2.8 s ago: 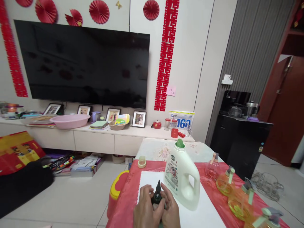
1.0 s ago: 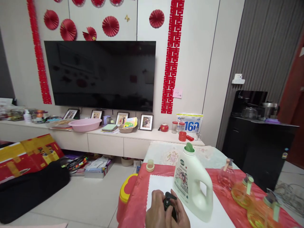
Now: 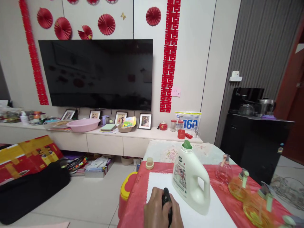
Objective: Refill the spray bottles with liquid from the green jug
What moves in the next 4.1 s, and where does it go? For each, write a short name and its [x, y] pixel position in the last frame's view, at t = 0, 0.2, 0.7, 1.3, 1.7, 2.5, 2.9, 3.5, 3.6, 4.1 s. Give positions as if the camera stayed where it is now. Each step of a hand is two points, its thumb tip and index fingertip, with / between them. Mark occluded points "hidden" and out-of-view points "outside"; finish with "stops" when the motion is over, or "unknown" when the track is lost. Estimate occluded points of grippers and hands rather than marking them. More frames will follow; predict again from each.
dark green round bottle: [168, 210] [163, 203] [199, 219] [230, 211] [233, 216] stops
black pump head with white tube: [166, 195] [163, 191] [207, 201] [237, 196] stops
left hand: [163, 202]/[166, 199] [164, 201]/[165, 195] outside/[175, 218] outside outside outside/[176, 213] outside/[172, 209] outside/[173, 213] outside/[172, 214] outside/[181, 212]

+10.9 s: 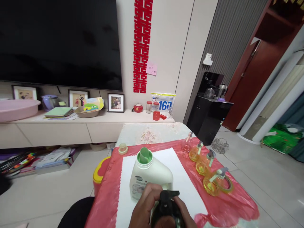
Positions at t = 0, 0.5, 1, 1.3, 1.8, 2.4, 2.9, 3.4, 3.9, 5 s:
dark green round bottle: hidden hidden [187, 196] [176, 163] [167, 153] [165, 150] [165, 149] [166, 146] [166, 145] [166, 142]
black pump head with white tube: hidden hidden [110, 181] [118, 195] [118, 201] [115, 203] [115, 203] [117, 203] [115, 204] [118, 206]

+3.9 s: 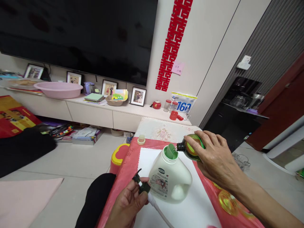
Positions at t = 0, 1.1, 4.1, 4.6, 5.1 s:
dark green round bottle: [194, 146] [194, 143] hidden hidden [187, 202]
black pump head with white tube: [143, 186] [145, 188] hidden hidden [138, 171]

